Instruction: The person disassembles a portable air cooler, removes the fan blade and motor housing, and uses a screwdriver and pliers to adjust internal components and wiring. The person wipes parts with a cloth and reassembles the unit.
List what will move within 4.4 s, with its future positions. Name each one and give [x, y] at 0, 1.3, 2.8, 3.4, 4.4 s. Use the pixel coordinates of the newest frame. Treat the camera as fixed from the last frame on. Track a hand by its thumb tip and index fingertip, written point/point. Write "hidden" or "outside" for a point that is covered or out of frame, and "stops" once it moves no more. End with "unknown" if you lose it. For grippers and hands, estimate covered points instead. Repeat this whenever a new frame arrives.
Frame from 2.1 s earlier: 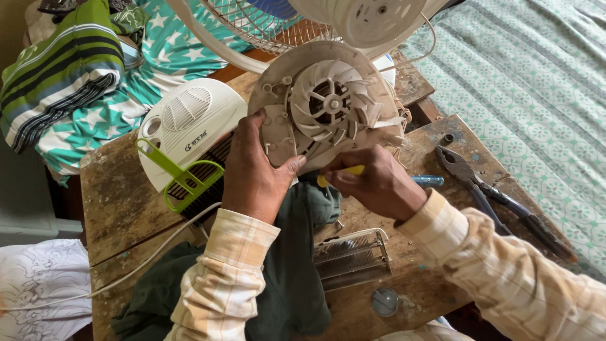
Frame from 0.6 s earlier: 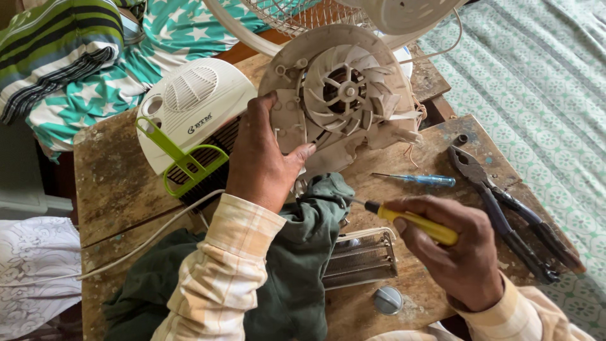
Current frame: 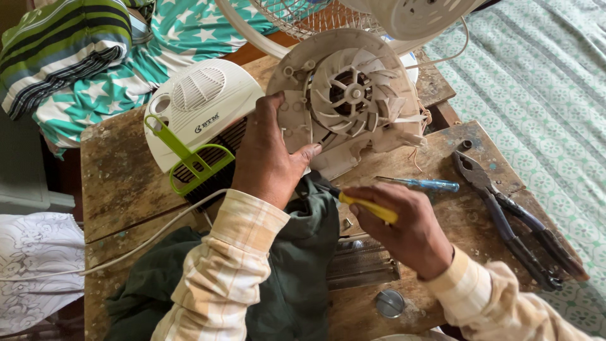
yellow-handled screwdriver: [356, 202] [342, 174] [350, 172] [346, 169] [346, 196]
right hand: [355, 213]/[346, 191] [334, 182]/[328, 174] [341, 169]/[336, 168] [340, 168]/[338, 173] [334, 202]/[331, 190]

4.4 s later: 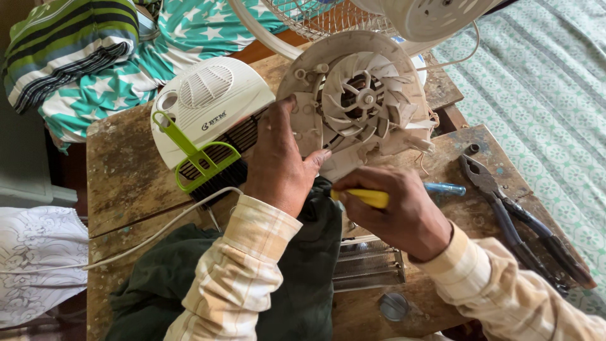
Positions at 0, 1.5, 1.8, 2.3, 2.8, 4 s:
yellow-handled screwdriver: [354, 196] [328, 217] [343, 233] [345, 298] [366, 317] [380, 235]
right hand: [343, 201]/[339, 190] [312, 225]/[315, 209] [333, 238]/[330, 222] [340, 305]/[326, 287] [362, 314]/[348, 296] [377, 234]/[366, 221]

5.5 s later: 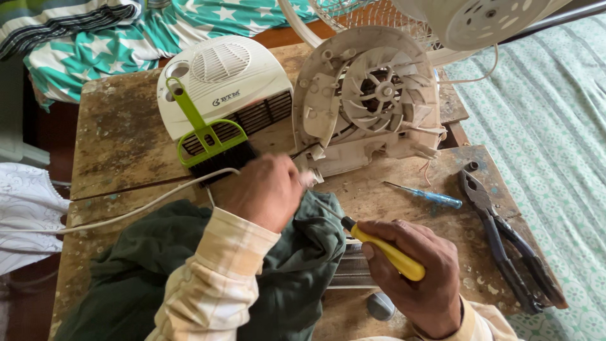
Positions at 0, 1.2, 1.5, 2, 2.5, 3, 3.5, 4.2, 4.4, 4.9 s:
yellow-handled screwdriver: [371, 242] [374, 244] [348, 240] [337, 235] [290, 216] [259, 192] [307, 216] [307, 215] [332, 231] [424, 250]
small blue screwdriver: [425, 194] [425, 194] [425, 194] [425, 194] [425, 194] [425, 194] [425, 194] [425, 194] [416, 187] [436, 202]
dark green cloth: [170, 265] [265, 277] [192, 256] [234, 240] [216, 242] [201, 243] [218, 247] [219, 253] stops
left hand: [309, 177]/[290, 184] [305, 198]/[301, 174] [315, 211]/[323, 185] [322, 236]/[331, 204] [307, 204]/[299, 189] [285, 188]/[281, 180] [318, 205]/[310, 190] [326, 208]/[309, 192] [356, 227]/[345, 204] [409, 236]/[400, 224]
right hand: [368, 249]/[365, 227] [373, 248]/[372, 227] [342, 248]/[344, 221] [324, 270]/[337, 228] [326, 198]/[326, 169] [323, 222]/[306, 195] [331, 189]/[323, 165] [362, 190]/[359, 167] [420, 191]/[418, 174] [434, 186]/[431, 168]

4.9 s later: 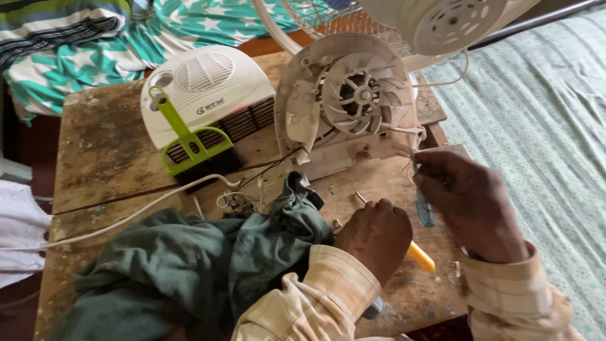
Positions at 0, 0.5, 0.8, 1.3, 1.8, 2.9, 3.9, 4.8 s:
small blue screwdriver: [422, 200] [308, 196] [293, 196] stops
dark green cloth: [199, 270] [199, 270] [204, 264] [214, 261] [221, 256] [222, 250] [198, 271] [198, 269]
left hand: [396, 235]/[387, 223] [305, 222]/[295, 195] [293, 221]/[282, 200] [301, 226]/[290, 203] [304, 214]/[294, 195] [307, 223]/[293, 204] [299, 235]/[289, 209] [298, 229]/[290, 208]
right hand: [418, 184]/[415, 166] [338, 200]/[332, 189] [307, 195]/[310, 173] [311, 191]/[310, 178] [321, 201]/[312, 176] [326, 208]/[315, 174] [319, 207]/[312, 180] [315, 205]/[309, 180]

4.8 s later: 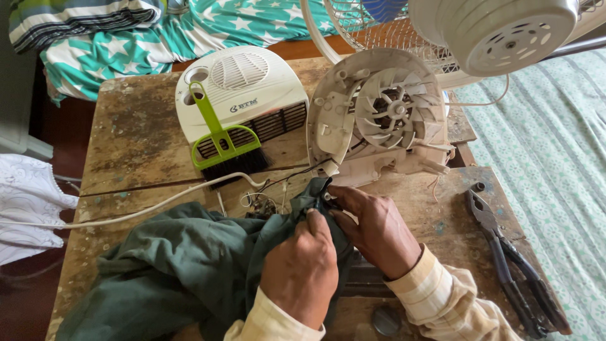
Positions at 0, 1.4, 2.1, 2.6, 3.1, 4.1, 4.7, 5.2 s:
small blue screwdriver: [314, 206] [316, 211] [280, 224] [289, 234] [315, 214] [326, 200] stops
dark green cloth: [214, 269] [220, 268] [224, 244] [228, 242] [230, 246] [243, 242] stops
left hand: [316, 237]/[308, 215] [318, 238]/[313, 238] [273, 244]/[265, 222] [276, 255]/[270, 231] [309, 233]/[303, 213] [321, 233]/[317, 201] [325, 221]/[317, 216] [325, 226]/[319, 207]
right hand: [335, 215]/[330, 188] [339, 218]/[330, 192] [348, 266]/[327, 236] [348, 263]/[327, 228] [349, 253]/[334, 221] [345, 208]/[343, 201] [344, 212]/[342, 204] [343, 215]/[340, 206]

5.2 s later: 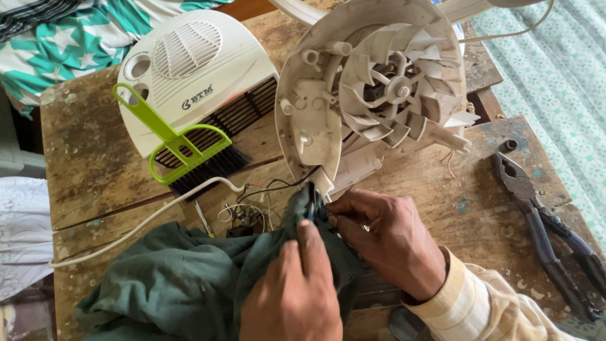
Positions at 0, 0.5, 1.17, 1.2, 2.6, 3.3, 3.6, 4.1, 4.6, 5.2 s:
small blue screwdriver: [310, 210] [306, 204] hidden hidden [321, 199] hidden hidden hidden hidden [323, 207]
dark green cloth: [216, 282] [193, 283] [191, 287] [190, 287] [221, 281] [211, 280] [219, 281] [218, 283] [210, 283] [221, 287]
left hand: [312, 247]/[302, 222] [295, 223]/[293, 196] [300, 230]/[305, 197] [301, 229]/[306, 196] [316, 227]/[307, 203] [313, 237]/[313, 206] [336, 209]/[328, 194] [327, 219]/[322, 199] [322, 223]/[319, 197] [319, 238]/[314, 210]
right hand: [335, 223]/[331, 210] [338, 221]/[335, 209] [338, 213]/[337, 190] [338, 214]/[335, 190] [337, 212]/[327, 199] [336, 213]/[328, 201] [336, 212]/[327, 201] [336, 215]/[330, 203] [336, 213]/[330, 204] [336, 209]/[327, 200]

